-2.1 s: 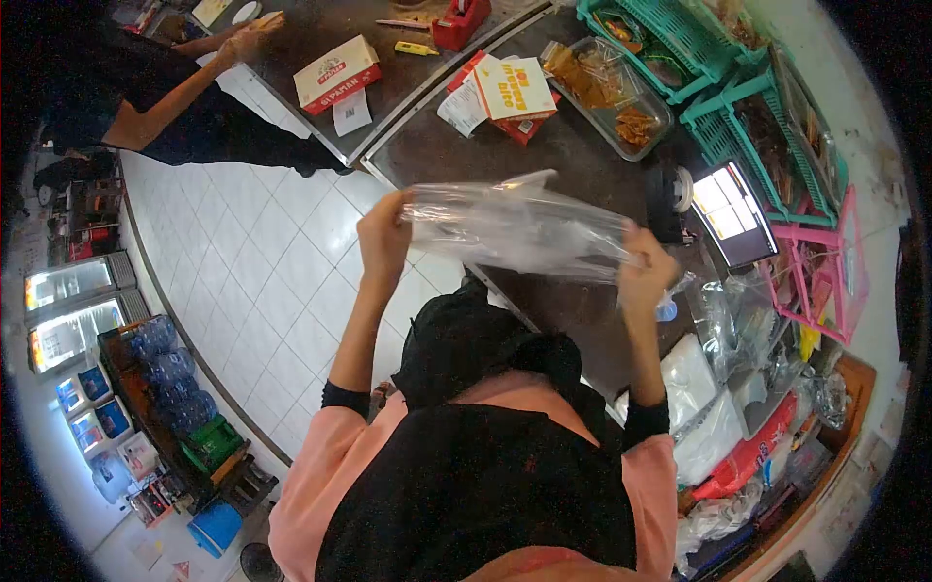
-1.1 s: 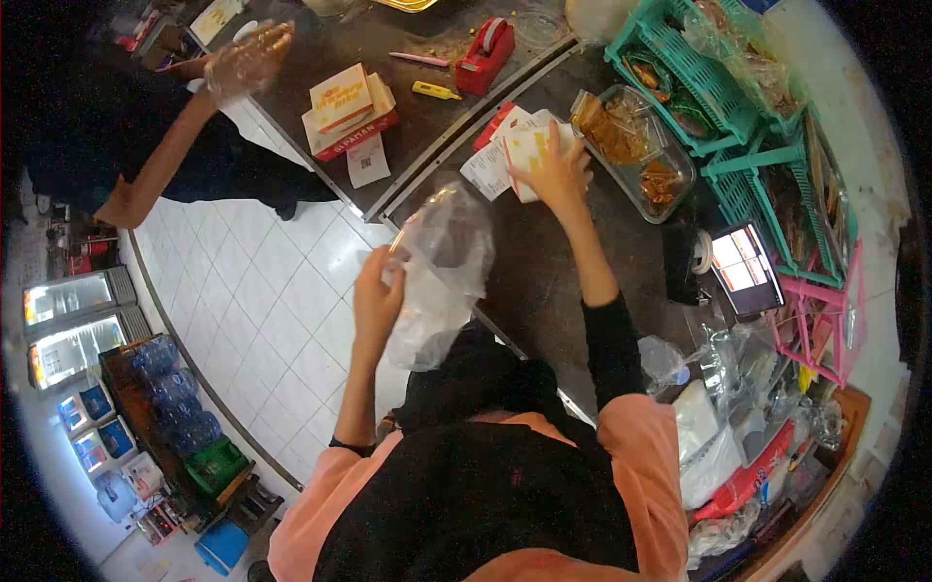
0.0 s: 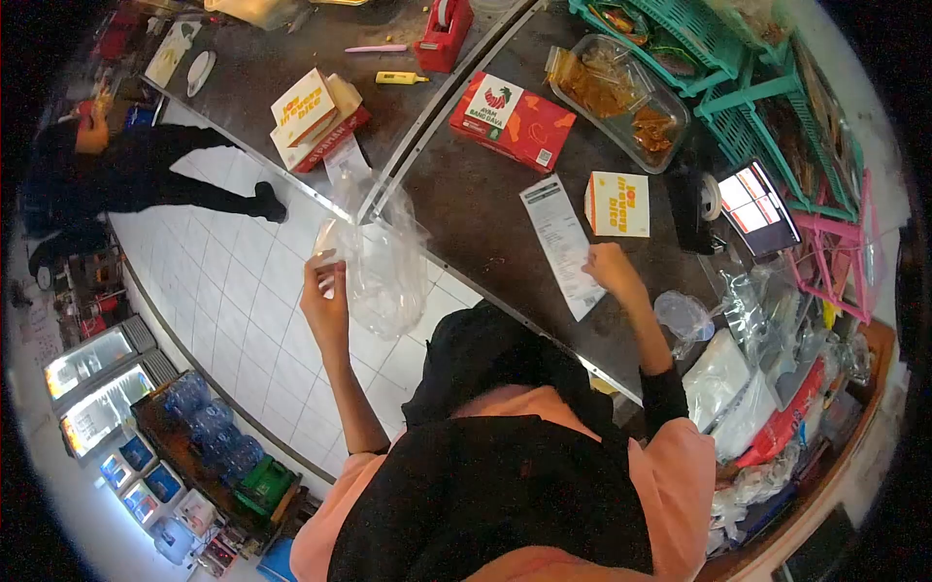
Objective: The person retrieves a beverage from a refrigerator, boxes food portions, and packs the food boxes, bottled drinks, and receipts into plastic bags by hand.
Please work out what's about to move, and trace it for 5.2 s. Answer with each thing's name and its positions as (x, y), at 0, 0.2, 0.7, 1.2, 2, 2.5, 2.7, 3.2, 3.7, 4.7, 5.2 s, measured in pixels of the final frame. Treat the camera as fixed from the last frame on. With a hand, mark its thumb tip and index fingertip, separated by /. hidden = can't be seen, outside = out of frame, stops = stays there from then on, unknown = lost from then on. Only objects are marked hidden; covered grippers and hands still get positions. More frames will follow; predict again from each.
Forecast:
clear plastic carrier bag: (382, 269) (372, 243) (497, 269) (491, 262) (593, 327) (578, 314) (581, 315) (563, 315) (581, 317) (580, 320) (595, 328)
red chicken-logo food box: (511, 121) (512, 122) (544, 95) (517, 239) (567, 291) (561, 287) (558, 286) (562, 286) (572, 282) (563, 282) (572, 286)
small white box with yellow lettering: (619, 204) (619, 204) (619, 204) (619, 204) (619, 204) (621, 188) (681, 227) (560, 291) (585, 307) (584, 307) (598, 323)
long paper receipt: (562, 246) (600, 242) stops
small clear plastic packet: hidden hidden hidden hidden hidden hidden hidden hidden hidden (819, 383) (832, 405)
left hand: (344, 265)/(337, 255) (364, 263)/(353, 249) (430, 238)/(449, 216) (416, 261)/(424, 243) (478, 286)/(487, 259) (479, 328)/(478, 310) (490, 313)/(486, 270) (456, 311)/(452, 280) (477, 339)/(471, 323) (488, 369)/(484, 344) (506, 355)/(506, 333)
right hand: (579, 256)/(587, 251) (539, 166)/(552, 137) (537, 160)/(551, 58) (508, 287)/(479, 229) (689, 357)/(683, 351) (624, 200)/(618, 154) (682, 302)/(691, 186) (574, 356)/(583, 324) (798, 356)/(799, 359) (825, 398)/(825, 392) (848, 414)/(847, 416)

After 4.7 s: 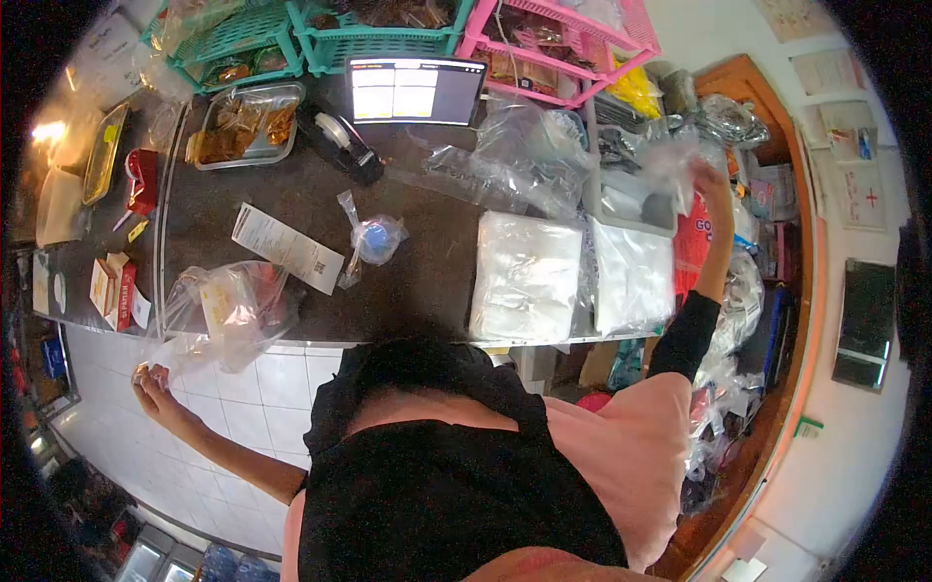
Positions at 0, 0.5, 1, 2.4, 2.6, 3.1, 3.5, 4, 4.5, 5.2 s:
clear plastic carrier bag: (226, 316) (216, 315) (199, 328) (241, 328) (243, 338) (256, 306) (215, 299) (223, 317) (463, 288) (430, 300)
red chicken-logo food box: (240, 295) (227, 299) (216, 306) (224, 321) (216, 321) (227, 290) (219, 359) (254, 289) (492, 328) (446, 302)
small white box with yellow lettering: (229, 304) (224, 310) (207, 313) (226, 324) (225, 329) (241, 307) (213, 313) hidden hidden (443, 304)
small clear plastic packet: (670, 167) (710, 173) (208, 355) hidden hidden hidden hidden hidden hidden hidden
left hand: (144, 375)/(147, 364) (136, 361)/(139, 350) (128, 358)/(133, 348) (251, 337)/(243, 324) (265, 378)/(270, 360) (203, 356)/(202, 332) (187, 303)/(213, 289) (194, 263)/(226, 263) (412, 276)/(423, 251) (417, 309)/(416, 293)
right hand: (694, 174)/(689, 170) (740, 162)/(744, 166) (247, 340)/(248, 335) (292, 321)/(276, 296) (261, 320)/(239, 299) (234, 337)/(226, 328) (190, 299)/(194, 296) (213, 331)/(198, 315) (430, 303)/(460, 270) (573, 148)/(574, 144)

